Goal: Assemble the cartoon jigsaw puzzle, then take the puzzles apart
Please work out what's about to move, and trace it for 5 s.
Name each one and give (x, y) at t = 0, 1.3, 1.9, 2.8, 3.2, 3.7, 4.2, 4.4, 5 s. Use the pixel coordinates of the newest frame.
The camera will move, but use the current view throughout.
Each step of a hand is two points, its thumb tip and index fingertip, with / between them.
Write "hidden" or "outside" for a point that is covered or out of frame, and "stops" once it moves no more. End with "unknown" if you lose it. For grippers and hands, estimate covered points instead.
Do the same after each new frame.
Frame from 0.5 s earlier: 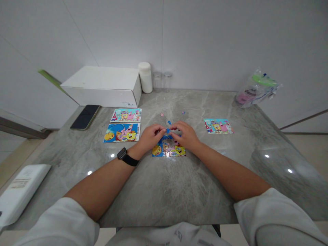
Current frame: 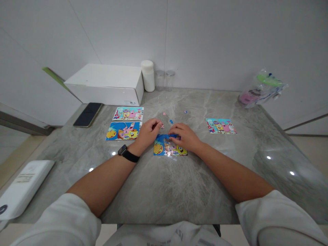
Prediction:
left hand: (161, 123)/(161, 127) (166, 131)/(164, 134) (166, 131)/(165, 134) (164, 131)/(162, 134) (164, 132)/(162, 134) (164, 132)/(162, 134) (165, 139)/(163, 137) (165, 139)/(163, 137) (150, 116)/(152, 123)
right hand: (170, 138)/(168, 136) (169, 138)/(169, 133) (171, 135)/(169, 135) (168, 141)/(167, 142) (167, 141)/(166, 142) (170, 140)/(167, 141) (173, 140)/(167, 142) (173, 140)/(167, 142) (183, 121)/(180, 120)

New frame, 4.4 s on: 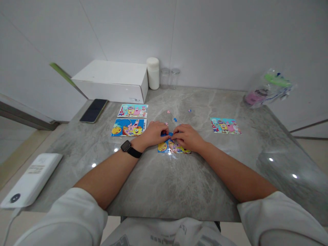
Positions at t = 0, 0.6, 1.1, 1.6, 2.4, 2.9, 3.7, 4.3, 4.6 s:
blue, white and pink jigsaw piece: (190, 110) (190, 110) (190, 110) (190, 110) (191, 118) (192, 123) (177, 128) stops
left hand: (169, 137)/(167, 135) (155, 113)/(157, 120) (154, 114)/(158, 115) (161, 119)/(162, 115) (163, 121)/(164, 118) (163, 121)/(165, 118) (174, 130)/(172, 133) stops
right hand: (176, 138)/(171, 140) (187, 119)/(184, 119) (186, 119)/(185, 119) (196, 117)/(194, 114) (192, 121)/(189, 116) (193, 124)/(193, 124) (177, 130)/(178, 127) (175, 134)/(175, 130) (175, 134)/(176, 129)

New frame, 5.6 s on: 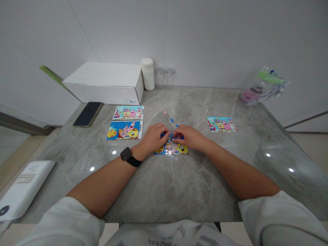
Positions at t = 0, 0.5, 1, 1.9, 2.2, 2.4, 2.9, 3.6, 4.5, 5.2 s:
light pink jigsaw piece: (165, 112) (165, 112) (165, 112) (165, 112) (165, 112) (165, 112) (165, 112) (163, 113) (189, 121) (176, 133)
left hand: (169, 133)/(169, 136) (170, 135)/(169, 136) (169, 138)/(172, 138) (166, 139)/(173, 140) (154, 124)/(160, 114) (151, 120)/(152, 110) (154, 117)/(155, 112) (154, 116)/(156, 112) (158, 119)/(159, 115) (175, 135)/(172, 138)
right hand: (175, 141)/(174, 138) (175, 140)/(174, 139) (175, 141)/(174, 139) (183, 129)/(179, 129) (187, 123)/(184, 120) (187, 123)/(185, 120) (187, 122)/(185, 120) (165, 114)/(164, 113) (188, 120)/(189, 120) (176, 133)/(174, 130)

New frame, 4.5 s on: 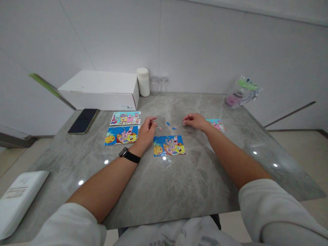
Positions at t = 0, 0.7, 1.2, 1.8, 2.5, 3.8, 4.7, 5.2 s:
light pink jigsaw piece: (183, 124) (173, 134) (174, 138) stops
left hand: (155, 123)/(156, 119) (172, 136)/(169, 140) (172, 138)/(171, 142) (173, 139)/(171, 142) (172, 141)/(170, 144) (171, 143)/(170, 142) (172, 139)/(170, 143) (172, 139)/(170, 142)
right hand: (183, 123)/(183, 123) (172, 135)/(171, 133) (173, 139)/(171, 139) (175, 140)/(176, 139) (176, 143)/(174, 142) (174, 142)/(173, 141) stops

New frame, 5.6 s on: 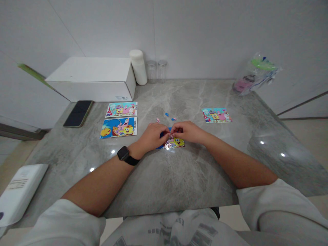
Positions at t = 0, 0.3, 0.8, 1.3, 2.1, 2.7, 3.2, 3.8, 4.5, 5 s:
left hand: (170, 135)/(168, 137) (172, 141)/(167, 138) (172, 143)/(167, 139) (172, 144)/(171, 138) (150, 114)/(152, 112) (154, 120)/(157, 115) (156, 121)/(158, 121) (155, 122)/(154, 122) (153, 122)/(153, 121) (156, 120)/(157, 119)
right hand: (173, 135)/(172, 136) (174, 135)/(172, 136) (174, 136)/(172, 137) (176, 131)/(175, 131) (182, 114)/(181, 114) (179, 120)/(173, 120) stops

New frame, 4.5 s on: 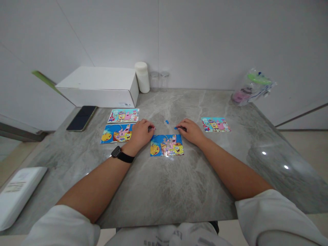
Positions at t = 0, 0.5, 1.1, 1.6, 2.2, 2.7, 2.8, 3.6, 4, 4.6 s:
pink patterned jigsaw piece: (154, 128) (157, 126) (169, 133) (169, 136) (170, 141) (170, 141) (170, 142) (168, 137) (169, 138) (169, 140)
left hand: (153, 129)/(154, 128) (157, 127)/(157, 126) (168, 135)/(169, 133) (169, 136)/(168, 139) (172, 147)/(167, 141) (171, 149)/(167, 143) (171, 149)/(167, 143) (167, 135)/(165, 138) (170, 141)/(166, 139) (171, 150)/(167, 140)
right hand: (178, 129)/(175, 128) (178, 128)/(175, 127) (171, 133)/(171, 136) (171, 134)/(172, 136) (172, 138)/(172, 139) (172, 138)/(171, 139) (172, 137)/(172, 139) (170, 139)/(169, 138) (172, 137)/(170, 136) (173, 139)/(170, 139)

